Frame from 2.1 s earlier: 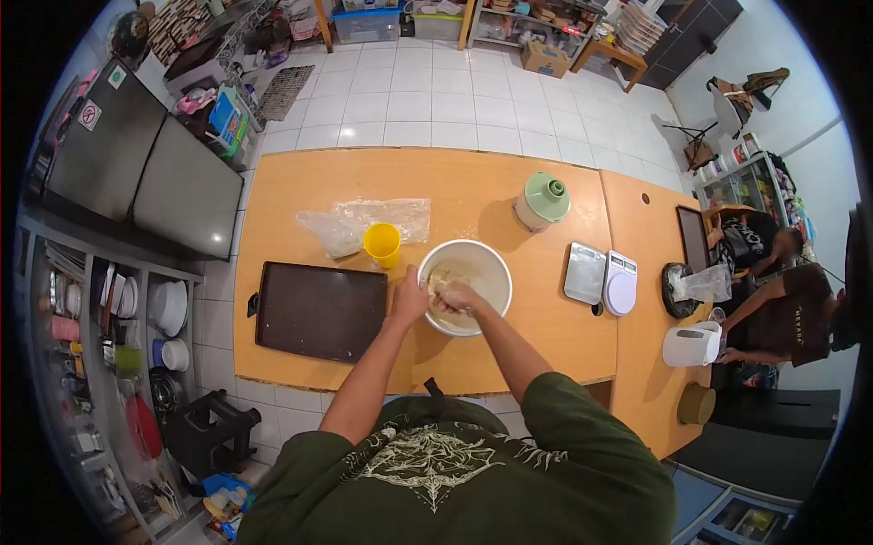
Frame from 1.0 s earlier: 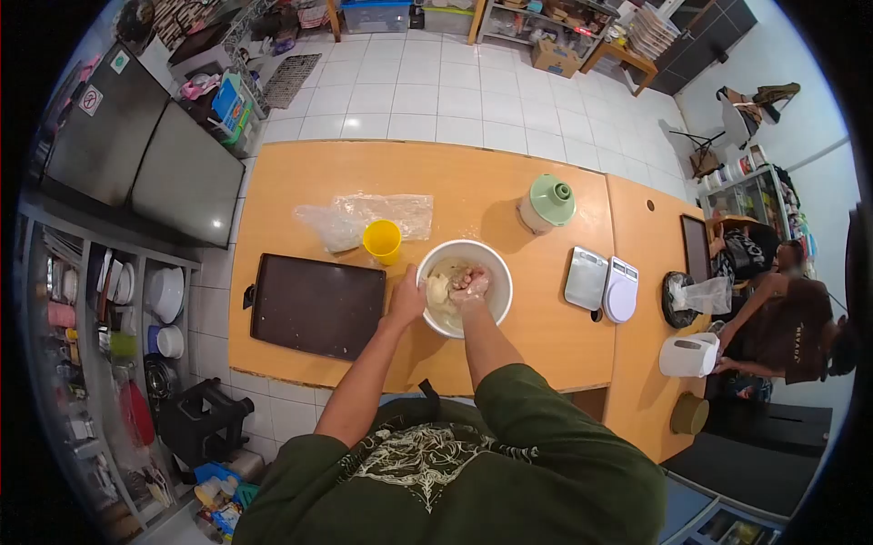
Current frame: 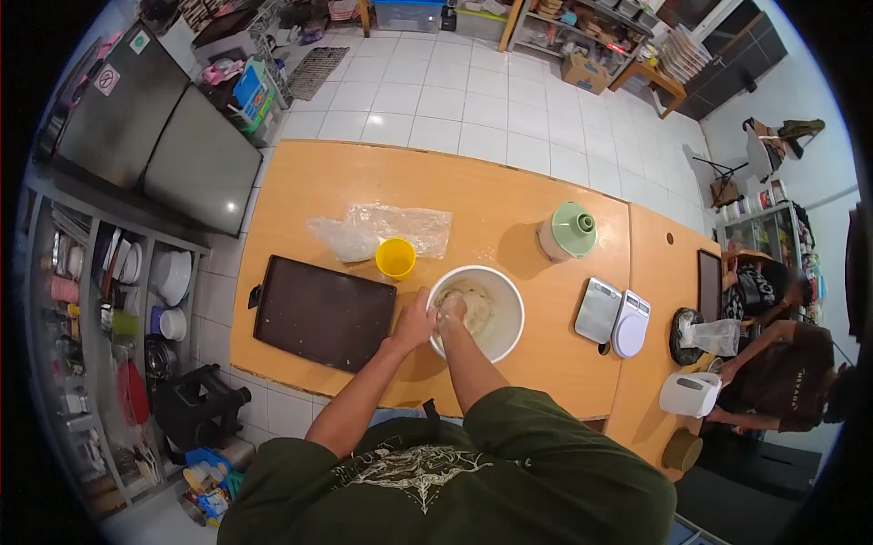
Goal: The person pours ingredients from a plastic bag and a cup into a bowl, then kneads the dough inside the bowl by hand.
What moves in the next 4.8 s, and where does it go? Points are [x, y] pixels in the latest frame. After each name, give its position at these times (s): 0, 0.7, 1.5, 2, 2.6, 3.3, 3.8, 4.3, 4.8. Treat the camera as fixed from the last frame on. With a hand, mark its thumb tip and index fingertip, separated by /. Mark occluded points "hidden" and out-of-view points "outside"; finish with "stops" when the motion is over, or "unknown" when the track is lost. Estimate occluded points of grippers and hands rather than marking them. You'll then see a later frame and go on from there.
pale dough lump: [468, 309] [470, 310] [469, 304] [466, 309] [460, 309] [450, 316] [455, 312] [462, 319] [458, 330]
right hand: [450, 288]/[443, 293] [442, 312]/[442, 323] [440, 322]/[447, 329] [450, 314]/[448, 321] [474, 277]/[478, 276] [442, 332]/[449, 331] [438, 305]/[448, 308] [458, 292]/[466, 287] [451, 328]/[452, 318]

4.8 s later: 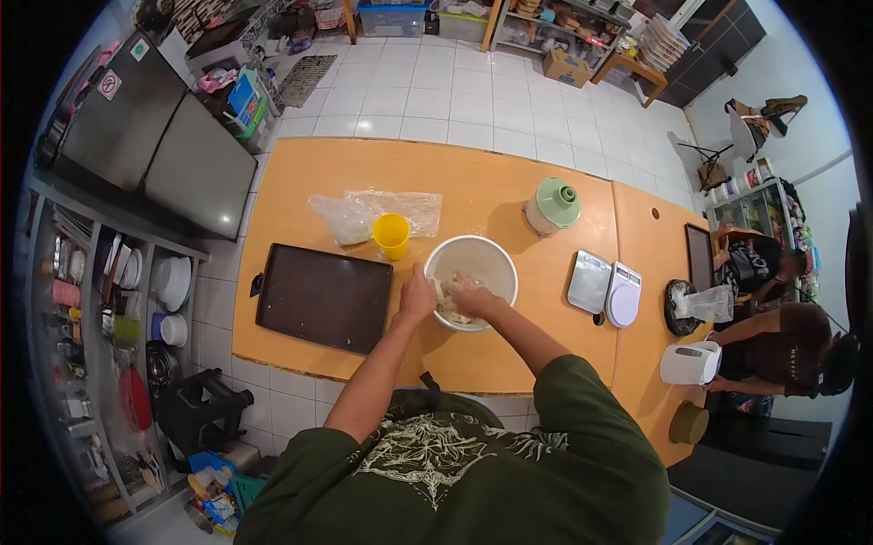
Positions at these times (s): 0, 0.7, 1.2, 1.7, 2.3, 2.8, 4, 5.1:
pale dough lump: [453, 300] [456, 297] [462, 298] [451, 292] [453, 289] [447, 288] [448, 283] [451, 276]
right hand: [447, 298]/[447, 289] [443, 305]/[452, 304] [437, 268]/[439, 273] [471, 252]/[468, 248] [456, 298]/[469, 301] [445, 269]/[442, 275] [441, 277]/[442, 289] [466, 247]/[463, 253]

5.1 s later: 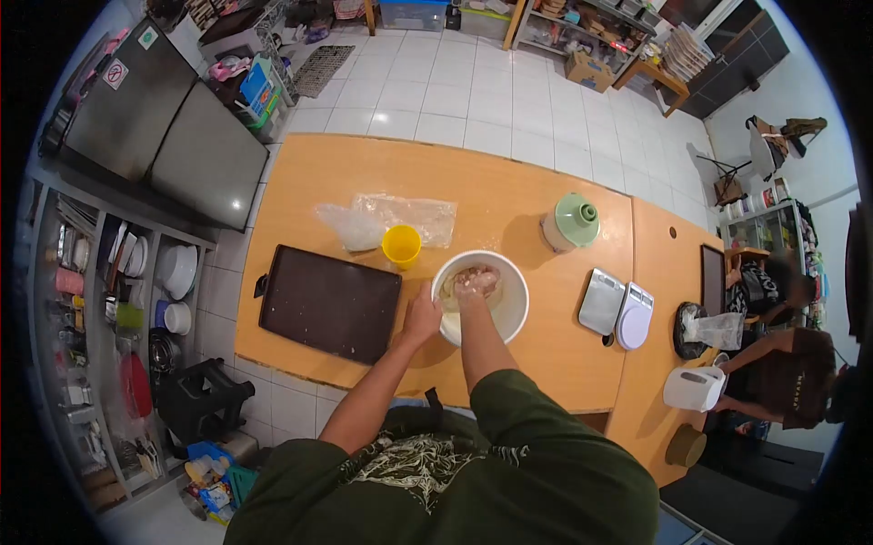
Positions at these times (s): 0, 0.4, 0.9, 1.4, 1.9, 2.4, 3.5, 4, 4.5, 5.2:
pale dough lump: [461, 290] [463, 297] [467, 287] [472, 286] [477, 283] [466, 283] [450, 303] [452, 300] [458, 309] [461, 324]
right hand: [479, 261]/[475, 267] [457, 274]/[455, 289] [445, 317]/[452, 314] [443, 275]/[439, 285] [448, 268]/[448, 271] [476, 276]/[488, 272] [444, 317]/[444, 312] [438, 316]/[439, 317] [468, 277]/[472, 276] [479, 328]/[478, 320]

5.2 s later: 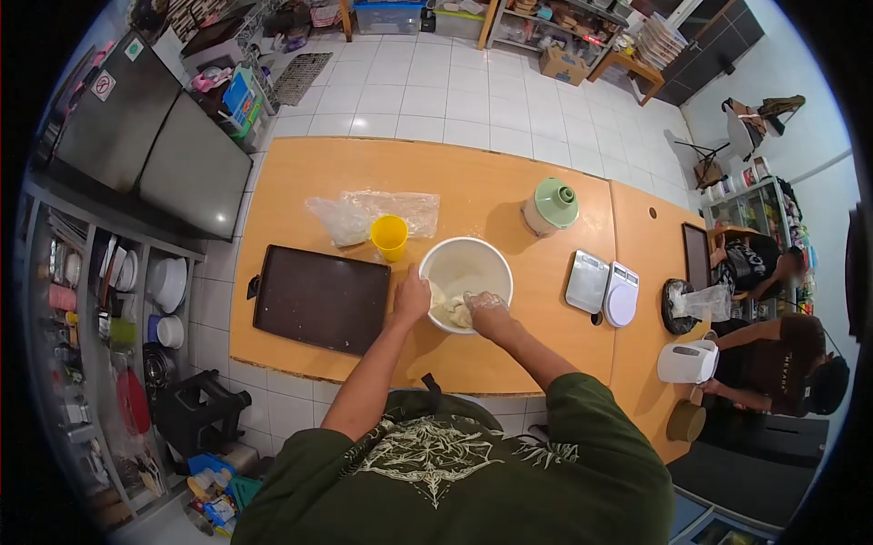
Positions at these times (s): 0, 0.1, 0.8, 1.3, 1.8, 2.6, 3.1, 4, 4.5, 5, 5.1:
pale dough lump: [452, 308] [451, 308] [454, 287] [449, 292] [450, 295] [449, 287] [447, 280] [445, 303] [446, 295] [442, 290] [442, 287]
right hand: [469, 310]/[467, 303] [468, 310]/[468, 302] [428, 277]/[439, 268] [436, 265]/[443, 259] [462, 283]/[465, 288] [428, 281]/[437, 274] [444, 255]/[456, 253] [454, 309]/[459, 304] [430, 294]/[440, 296] [451, 253]/[443, 260] [464, 252]/[455, 255]

